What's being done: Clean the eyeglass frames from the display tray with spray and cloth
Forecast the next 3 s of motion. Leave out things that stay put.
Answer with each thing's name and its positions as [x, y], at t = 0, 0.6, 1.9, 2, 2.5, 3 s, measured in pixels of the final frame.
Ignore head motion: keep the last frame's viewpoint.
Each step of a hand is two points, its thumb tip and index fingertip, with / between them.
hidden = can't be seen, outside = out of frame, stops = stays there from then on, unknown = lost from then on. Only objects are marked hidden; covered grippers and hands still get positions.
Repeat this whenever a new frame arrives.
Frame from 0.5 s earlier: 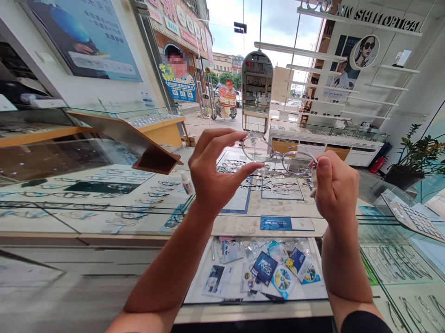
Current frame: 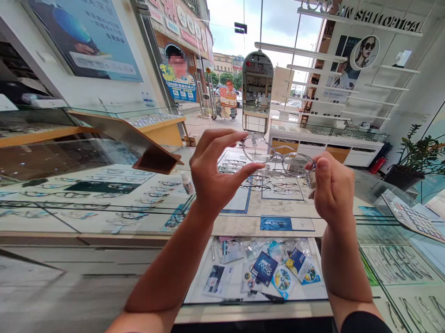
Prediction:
thin metal-rimmed eyeglasses: [277, 157] [280, 155] [270, 160] [273, 167] [267, 190] [277, 167]
left hand: [268, 167]/[246, 135] [271, 166]/[252, 134] [254, 157]/[251, 135] [258, 161]/[264, 145] [273, 176]/[277, 181] [239, 193]/[229, 194]
right hand: [323, 157]/[307, 175] [326, 153]/[304, 174] [307, 157]/[296, 168] [293, 168]/[287, 165] [279, 186]/[269, 184] [287, 166]/[284, 165]

